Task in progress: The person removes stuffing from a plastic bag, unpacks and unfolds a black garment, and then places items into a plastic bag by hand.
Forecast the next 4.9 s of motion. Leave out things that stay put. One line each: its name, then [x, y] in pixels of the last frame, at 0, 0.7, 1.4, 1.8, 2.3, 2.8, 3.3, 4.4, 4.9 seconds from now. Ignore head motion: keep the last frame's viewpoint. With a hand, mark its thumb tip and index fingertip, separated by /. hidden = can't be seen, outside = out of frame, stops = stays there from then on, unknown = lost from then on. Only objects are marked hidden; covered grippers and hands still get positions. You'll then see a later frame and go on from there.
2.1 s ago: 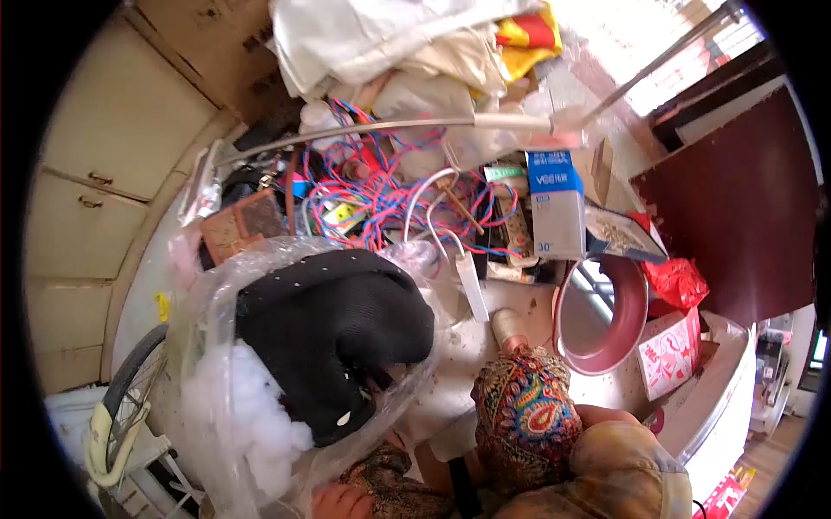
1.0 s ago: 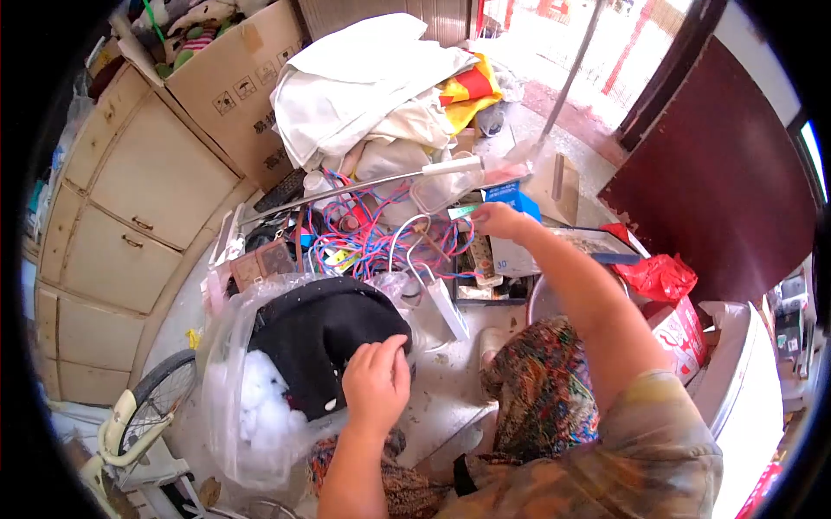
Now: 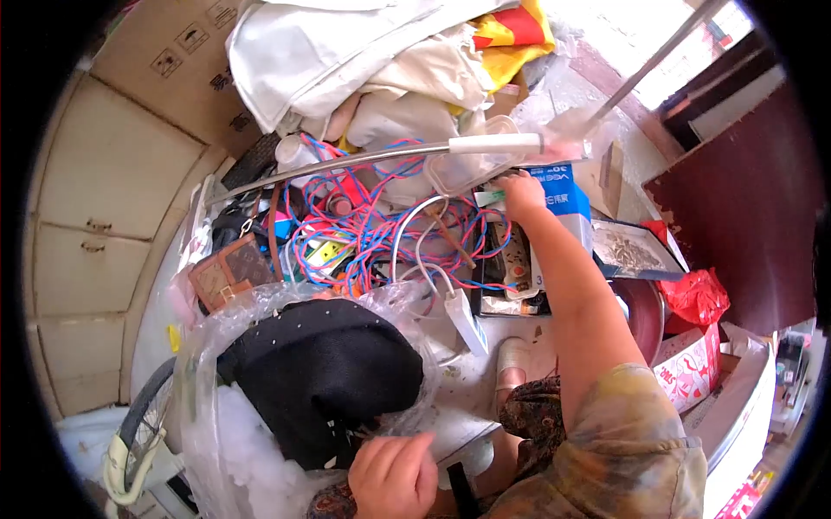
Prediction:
small green and white box: [492, 197] [342, 340] hidden hidden hidden hidden hidden hidden hidden
clear rectangular plastic container: [467, 161] [467, 161] [467, 161] [478, 176] [304, 395] [258, 418] [270, 387] stops
small clear bag with pink contents: [558, 138] [558, 138] [558, 138] [558, 138] [558, 138] [558, 138] [558, 138] [629, 119] [597, 332]
left hand: [422, 450]/[423, 436] [439, 464]/[447, 456] [447, 451]/[452, 437] [429, 447]/[440, 437] [320, 485]/[322, 472] [293, 486]/[292, 474] [339, 435]/[339, 421] [373, 442]/[371, 433] [426, 424]/[417, 391]
right hand: [508, 195]/[502, 188] [364, 356]/[372, 347] [479, 174]/[477, 167] [506, 183]/[505, 187] [317, 397]/[318, 391] [244, 413]/[243, 403] [465, 199]/[468, 207] [676, 148]/[670, 142] [748, 304]/[745, 297]

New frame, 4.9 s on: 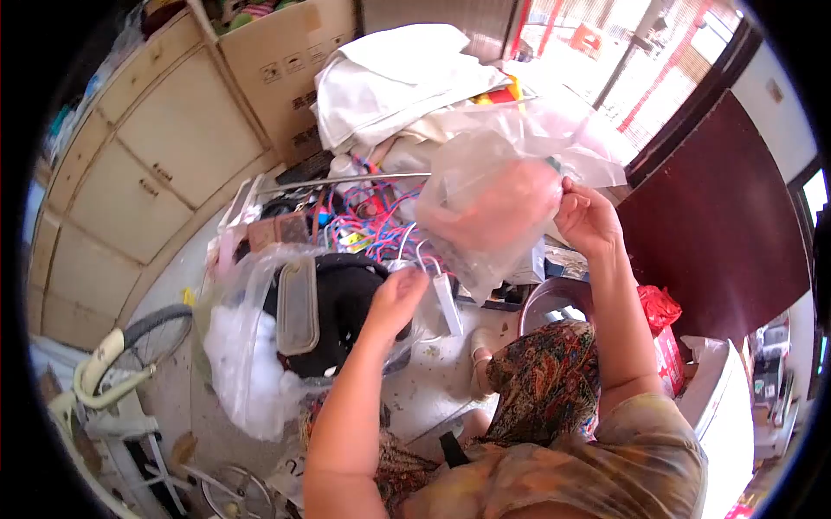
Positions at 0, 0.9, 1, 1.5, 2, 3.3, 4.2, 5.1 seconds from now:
small clear bag with pink contents: [500, 205] [413, 264] [415, 259] [302, 319] [256, 342] hidden hidden [261, 354]
small bottle with red and yellow ends: hidden hidden hidden hidden hidden [349, 213] [363, 204] [302, 257]
left hand: [421, 279]/[417, 272] [379, 322]/[356, 300] [351, 328]/[318, 305] [241, 388]/[210, 364] [210, 359]/[204, 345] [257, 342]/[246, 329] [261, 315]/[250, 293] [229, 314]/[225, 309]
right hand: [572, 184]/[566, 180] [446, 270]/[437, 256] [443, 271]/[436, 258] [318, 337]/[318, 329] [272, 376]/[271, 374] [361, 313]/[368, 307] [375, 219]/[374, 206] [328, 281]/[326, 266]

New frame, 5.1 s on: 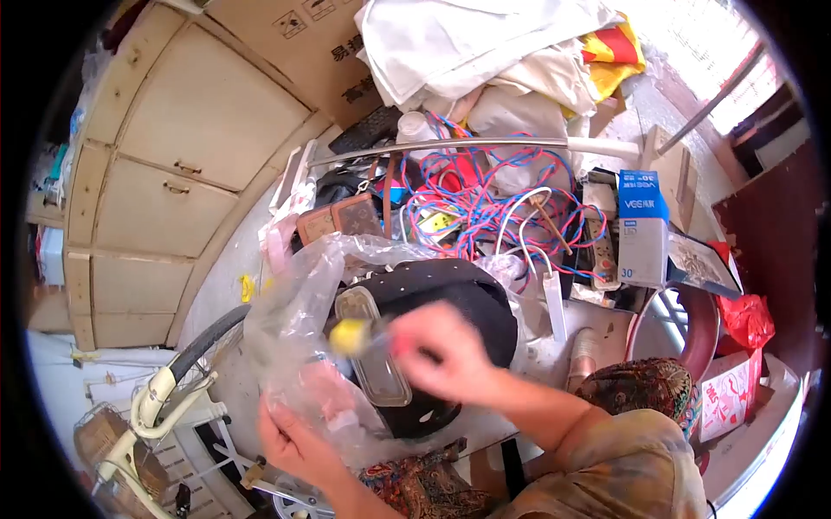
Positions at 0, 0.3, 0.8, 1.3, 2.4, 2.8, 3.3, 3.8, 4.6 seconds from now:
large clear plastic bag with red lettering: [364, 353] [367, 347] [388, 342] [389, 362] [336, 379] [351, 380] [355, 375] [317, 398] [297, 377]
black studded fabric item: [435, 318] [435, 318] [427, 334] [415, 351] [339, 362] [355, 367] [355, 367] [355, 367] hidden
left hand: [279, 408]/[273, 393] [286, 400]/[277, 384] [307, 381]/[299, 365] [351, 382]/[343, 358] [296, 422]/[300, 415] [297, 400]/[304, 399] [296, 397]/[305, 399] [244, 431]/[252, 426] [288, 420]/[290, 409]
right hand: [413, 351]/[408, 334] [439, 314]/[437, 312] [464, 293]/[459, 278] [447, 339]/[446, 313] [282, 421]/[275, 404] [338, 413]/[320, 404] [477, 340]/[482, 338] [335, 435]/[327, 396] [294, 443]/[286, 435]

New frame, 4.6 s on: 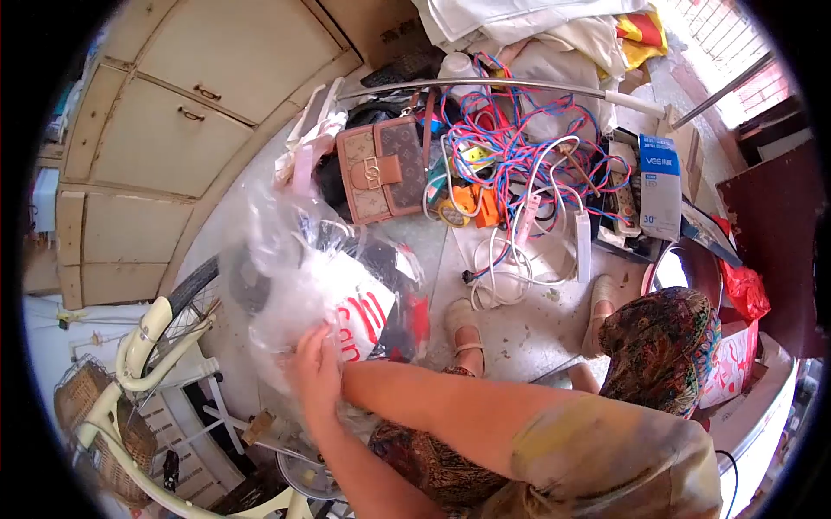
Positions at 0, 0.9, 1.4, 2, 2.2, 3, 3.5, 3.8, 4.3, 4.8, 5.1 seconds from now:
large clear plastic bag with red lettering: [325, 298] [328, 304] [286, 316] [329, 313] [332, 316] [354, 316] [348, 306] [335, 308] [330, 365] [343, 362] [343, 362]
pink tote bag with white handles: [306, 166] [306, 166] [306, 166] [306, 166] [306, 166] [290, 174] [248, 130] [398, 177] [501, 258] [518, 274] [529, 294]
left hand: [317, 344]/[319, 331] [346, 335]/[321, 337] [242, 368]/[234, 358] [327, 345]/[314, 344] [332, 347]/[317, 339] [366, 345]/[352, 340] [356, 338]/[336, 332] [365, 361]/[346, 353] [304, 465]/[271, 460] [560, 327]/[527, 318] [507, 331]/[496, 325]
right hand: [311, 383]/[300, 374] [384, 318]/[383, 323] [323, 322]/[332, 337] [357, 332]/[366, 327] [356, 273]/[364, 276] [283, 168]/[286, 157] [216, 50]/[207, 65] [440, 144]/[401, 134] [593, 326]/[576, 316] [572, 392]/[559, 373] [600, 369]/[590, 368]

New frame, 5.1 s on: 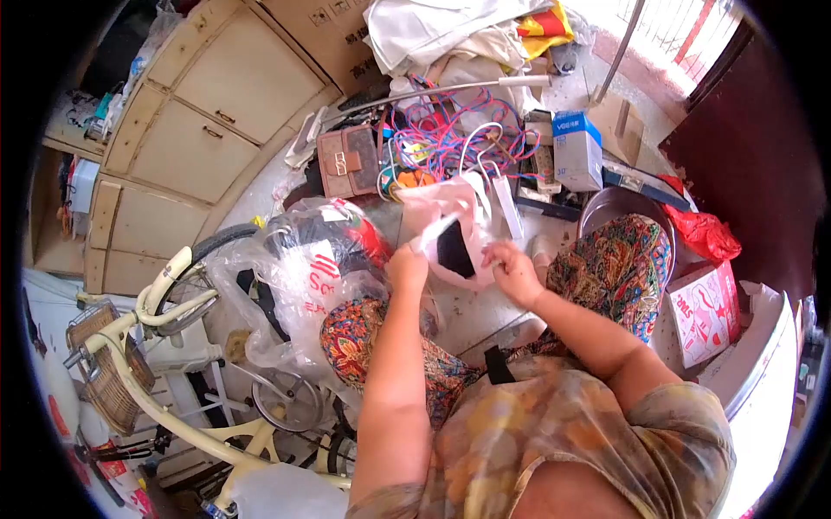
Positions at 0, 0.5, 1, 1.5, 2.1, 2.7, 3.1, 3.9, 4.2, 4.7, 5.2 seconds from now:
pink tote bag with white handles: [449, 234] [460, 234] [461, 248] [468, 229] [471, 234] [488, 221] [459, 237] [452, 220] [472, 243] [471, 216] [471, 216]
black leggings with tag: [454, 250] [454, 250] [455, 237] [452, 243] [460, 236] [511, 221] [547, 221] [575, 197] [555, 182] [562, 201] [563, 253]
left hand: [419, 248]/[415, 249] [400, 248]/[402, 247] [421, 260]/[428, 246] [403, 239]/[399, 224] [411, 237]/[400, 218] [413, 224]/[406, 203] [424, 216]/[420, 200] [410, 187]/[400, 161] [476, 184]/[468, 175] [489, 212]/[497, 203] [473, 258]/[469, 225]
right hand: [498, 270]/[486, 267] [508, 269]/[505, 263] [483, 259]/[481, 256] [458, 252]/[473, 232] [465, 247]/[468, 230] [531, 199]/[504, 208] [536, 199]/[505, 208] [560, 180]/[528, 183] [562, 168]/[527, 170] [580, 167]/[540, 165] [627, 252]/[601, 210]

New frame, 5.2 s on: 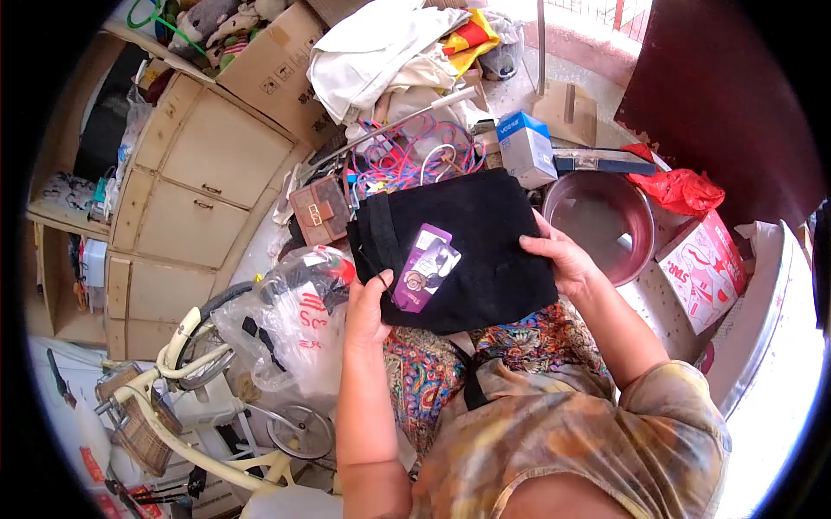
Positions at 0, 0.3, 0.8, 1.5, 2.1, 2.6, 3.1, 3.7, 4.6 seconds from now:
black leggings with tag: [454, 250] [468, 264] [461, 270] [476, 255] [447, 300] [422, 315] [357, 343] [376, 248] [332, 165]
left hand: [389, 273]/[387, 247] [411, 286]/[403, 262] [408, 276]/[406, 257] [402, 270]/[391, 243] [339, 357]/[324, 339] [283, 374]/[270, 365] [168, 436]/[163, 435] [244, 431]/[228, 423] [251, 102]/[238, 75]
right hand: [531, 232]/[507, 199] [527, 257]/[525, 207] [471, 328]/[459, 251] [542, 198]/[528, 183] [570, 233]/[554, 224] [571, 227]/[548, 218] [581, 119]/[556, 112] outside outside

